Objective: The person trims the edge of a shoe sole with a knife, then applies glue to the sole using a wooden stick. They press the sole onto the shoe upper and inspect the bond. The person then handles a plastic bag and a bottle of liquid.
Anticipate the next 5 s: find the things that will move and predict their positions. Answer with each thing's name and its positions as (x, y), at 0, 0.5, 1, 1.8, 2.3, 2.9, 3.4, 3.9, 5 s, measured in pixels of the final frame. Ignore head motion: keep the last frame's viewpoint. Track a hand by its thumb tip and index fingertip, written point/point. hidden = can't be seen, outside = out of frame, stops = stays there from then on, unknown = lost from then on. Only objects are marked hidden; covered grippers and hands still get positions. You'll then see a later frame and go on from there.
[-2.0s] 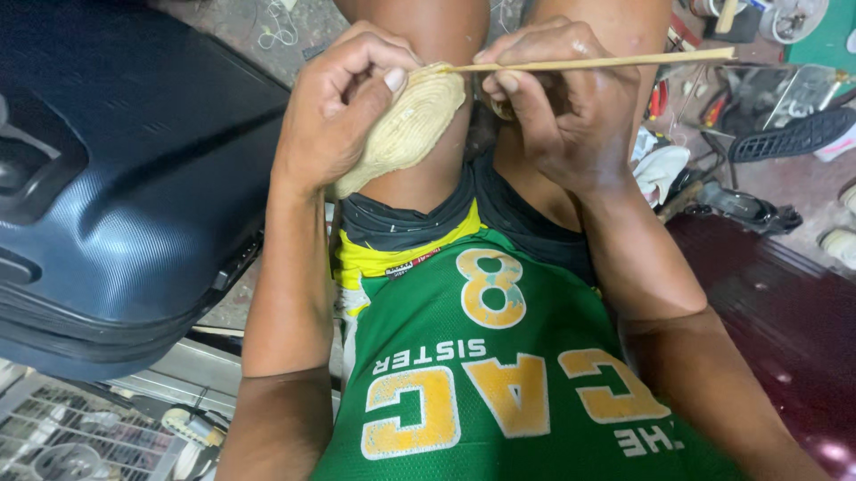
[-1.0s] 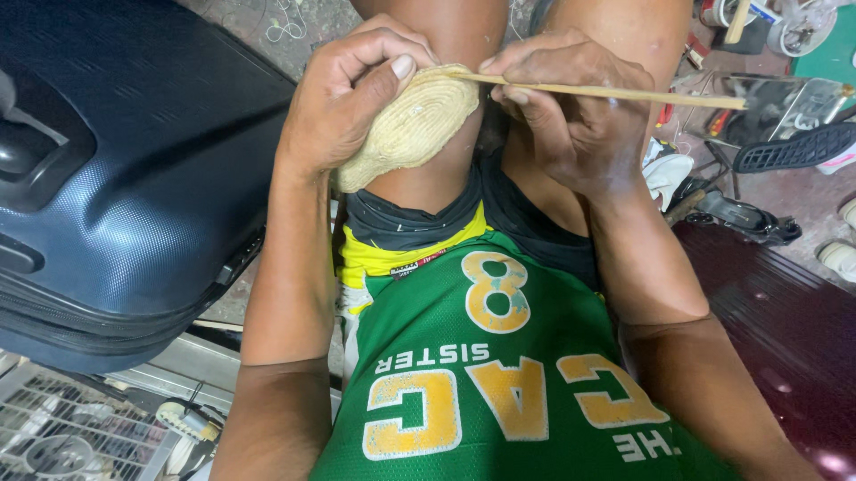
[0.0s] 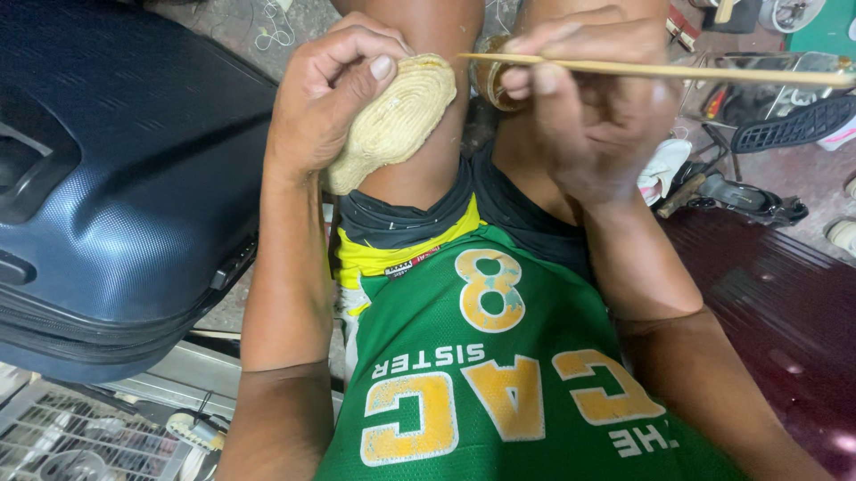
woven-soled shoe with dark trim: (391, 122) (371, 109) (371, 102) (378, 99) (378, 97) (378, 96) (383, 97) stops
long wooden glue stick: (642, 69) (553, 92) (713, 77) outside outside (557, 47) (694, 36) (679, 19) (515, 113)
left hand: (389, 65)/(403, 67) (354, 40)/(375, 46) (359, 24)/(380, 34) (370, 17)/(389, 26) (368, 14)/(388, 24) (379, 18)/(399, 26) (375, 19)/(392, 31) (378, 19)/(393, 30) (385, 22)/(396, 29)
right hand: (546, 58)/(563, 55) (519, 93)/(519, 85) (712, 71)/(706, 45) outside (462, 17)/(471, 14) (463, 28)/(476, 26) (602, 42)/(621, 33) (570, 42)/(590, 44) (478, 88)/(482, 89)

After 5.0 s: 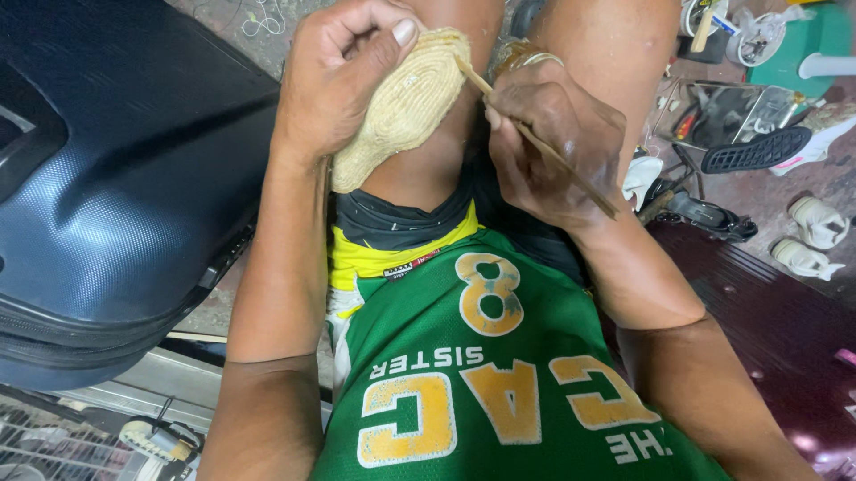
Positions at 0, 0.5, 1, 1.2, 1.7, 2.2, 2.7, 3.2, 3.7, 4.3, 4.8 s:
woven-soled shoe with dark trim: (401, 107) (412, 118) (410, 113) (412, 115) (373, 92) (371, 4) outside outside outside (307, 26) hidden
long wooden glue stick: (538, 139) (586, 141) (623, 166) (605, 126) (657, 86) (530, 63) (503, 73) (497, 94) (585, 63) (719, 45) (815, 148)
left hand: (409, 35)/(418, 42) (411, 16)/(427, 42) (438, 83)/(437, 40) (442, 87)/(436, 48) (371, 20)/(342, 37) outside outside outside outside (311, 23)/(297, 13) (394, 56)/(388, 51)
right hand: (502, 111)/(509, 114) (521, 109)/(535, 113) (551, 120)/(560, 127) (516, 96)/(529, 94) (642, 88)/(633, 56) (458, 123)/(501, 41) (432, 121)/(471, 56) (439, 137)/(464, 79) (523, 99)/(552, 50) (685, 32)/(697, 4) (847, 103)/(813, 81)

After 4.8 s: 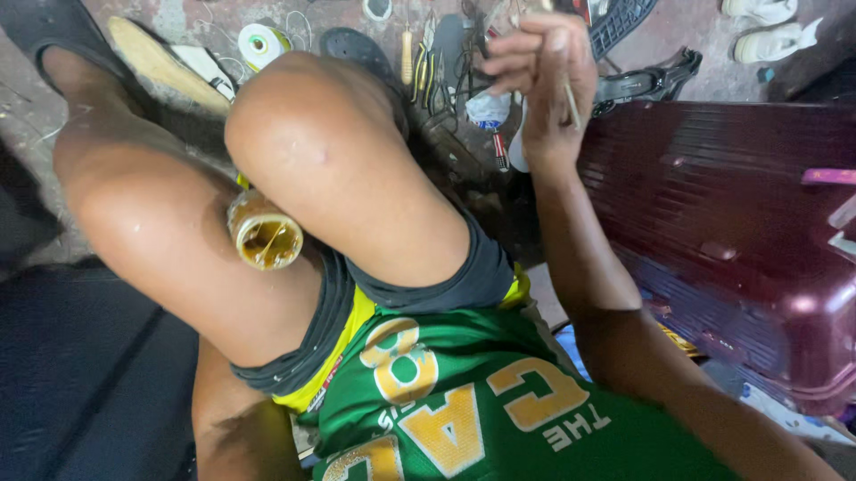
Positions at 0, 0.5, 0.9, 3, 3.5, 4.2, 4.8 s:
woven-soled shoe with white upper and strap: (169, 65) (169, 65) (169, 65) hidden (84, 9) (27, 230) (192, 259)
long wooden glue stick: (568, 91) (499, 69) (231, 244) (312, 39) (264, 35) (253, 226) (88, 303)
small glass jar of amber glue: (263, 231) (263, 231) (242, 254) (321, 79) (282, 78) (263, 241) (248, 273)
left hand: (224, 202)/(218, 199) (175, 191)/(164, 185) outside unknown
right hand: (557, 40)/(523, 30) (457, 97)/(466, 66) (267, 292)/(179, 228) (323, 128)/(266, 34) (290, 139)/(231, 45) (266, 286)/(214, 229) (98, 360)/(60, 328)

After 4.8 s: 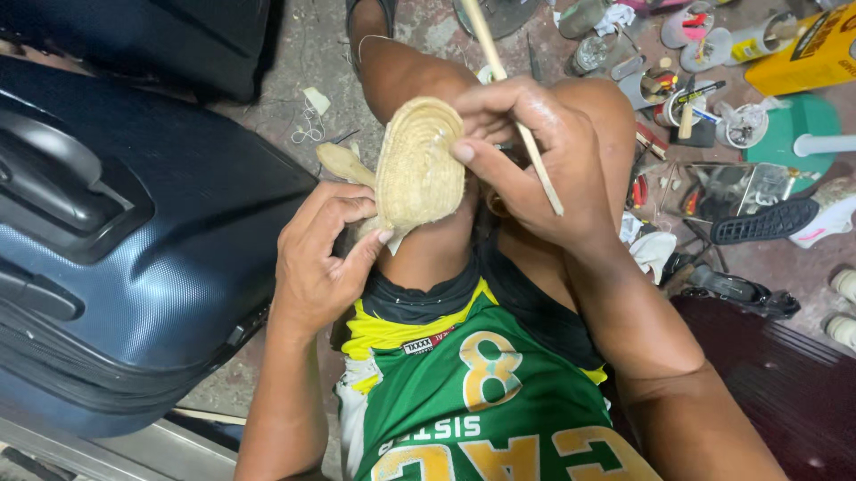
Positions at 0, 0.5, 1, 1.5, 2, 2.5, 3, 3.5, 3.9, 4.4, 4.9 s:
woven-soled shoe with white upper and strap: (419, 167) (423, 173) (401, 156) (372, 213) (393, 193) (407, 187) (413, 183) stops
long wooden glue stick: (514, 107) (502, 127) (615, 162) (588, 237) (577, 205) (581, 203) (587, 200) (552, 173) (553, 172) (569, 181) (548, 174)
left hand: (385, 233)/(371, 208) (408, 146)/(406, 130) (369, 117)/(379, 118) (361, 150)/(361, 163) (385, 152)/(390, 157) (401, 138)/(410, 140) (405, 128)/(417, 133) (411, 134)/(422, 141) stops
right hand: (464, 149)/(470, 112) (459, 168)/(463, 144) (626, 172)/(592, 115) (555, 230)/(570, 231) (543, 200)/(554, 207) (758, 266)/(736, 259) (570, 197)/(579, 187) (519, 162)/(532, 165) (524, 159)/(532, 166) (542, 166)/(548, 171) (516, 160)/(526, 165)

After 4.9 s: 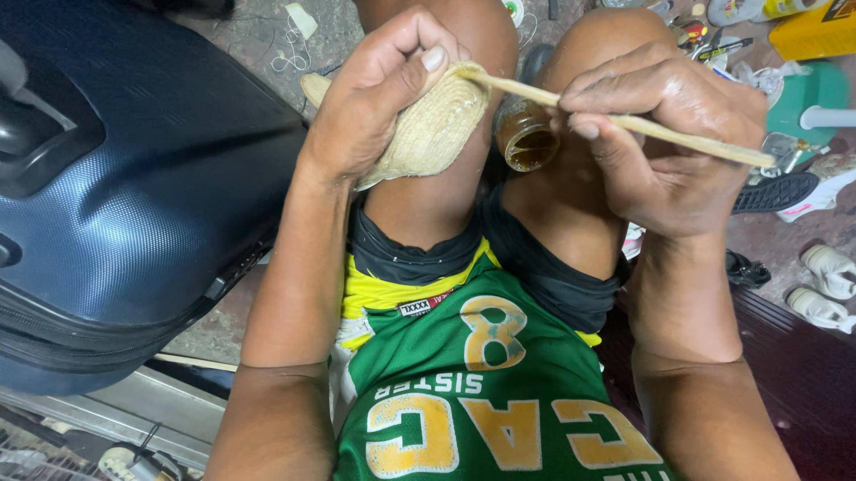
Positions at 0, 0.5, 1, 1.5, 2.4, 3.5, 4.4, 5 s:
woven-soled shoe with white upper and strap: (432, 127) (425, 123) (423, 122) (421, 125) (415, 120) (406, 119) stops
long wooden glue stick: (618, 119) (583, 139) (609, 144) (587, 130) (583, 144) (556, 148) (577, 128) (528, 165)
left hand: (440, 56)/(452, 68) (428, 52)/(438, 56) (422, 47)/(440, 55) (417, 46)/(441, 60) (415, 43)/(430, 62) (392, 35)/(421, 73) (392, 48)/(424, 76) (385, 41)/(412, 44)
right hand: (582, 99)/(590, 107) (573, 120)/(579, 124) (595, 131)/(599, 121) (555, 110)/(565, 115) (569, 122)/(579, 121) (533, 126)/(548, 124) (552, 105)/(564, 116) (525, 156)/(537, 159)

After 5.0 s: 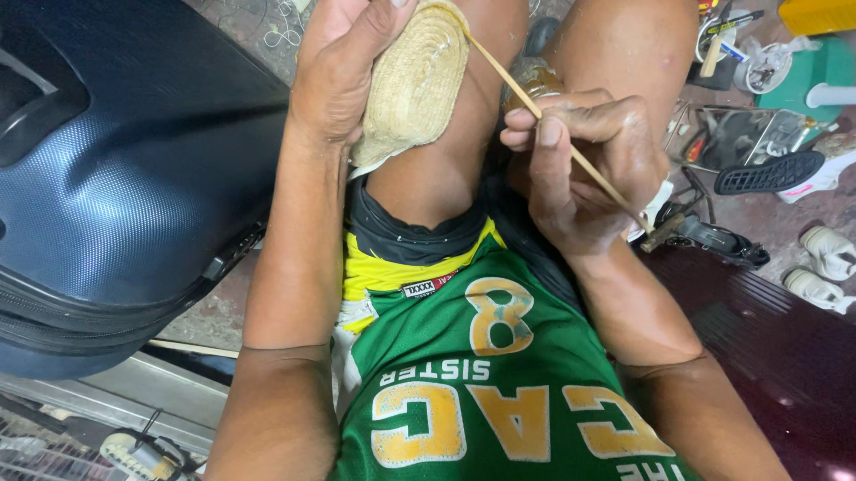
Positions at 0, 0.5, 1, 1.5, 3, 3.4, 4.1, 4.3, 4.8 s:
woven-soled shoe with white upper and strap: (412, 83) (396, 78) (359, 48) (311, 9) (380, 27) (431, 43) (386, 55) (374, 53) (363, 57)
long wooden glue stick: (555, 130) (625, 138) (789, 76) hidden hidden hidden hidden hidden hidden
right hand: (553, 119)/(565, 124) (640, 139)/(642, 123) (750, 100)/(765, 82) (596, 209)/(605, 193) (405, 142)/(468, 3) (485, 96)/outside (408, 132)/(403, 33) (393, 125)/(404, 31) (406, 123)/(420, 31)

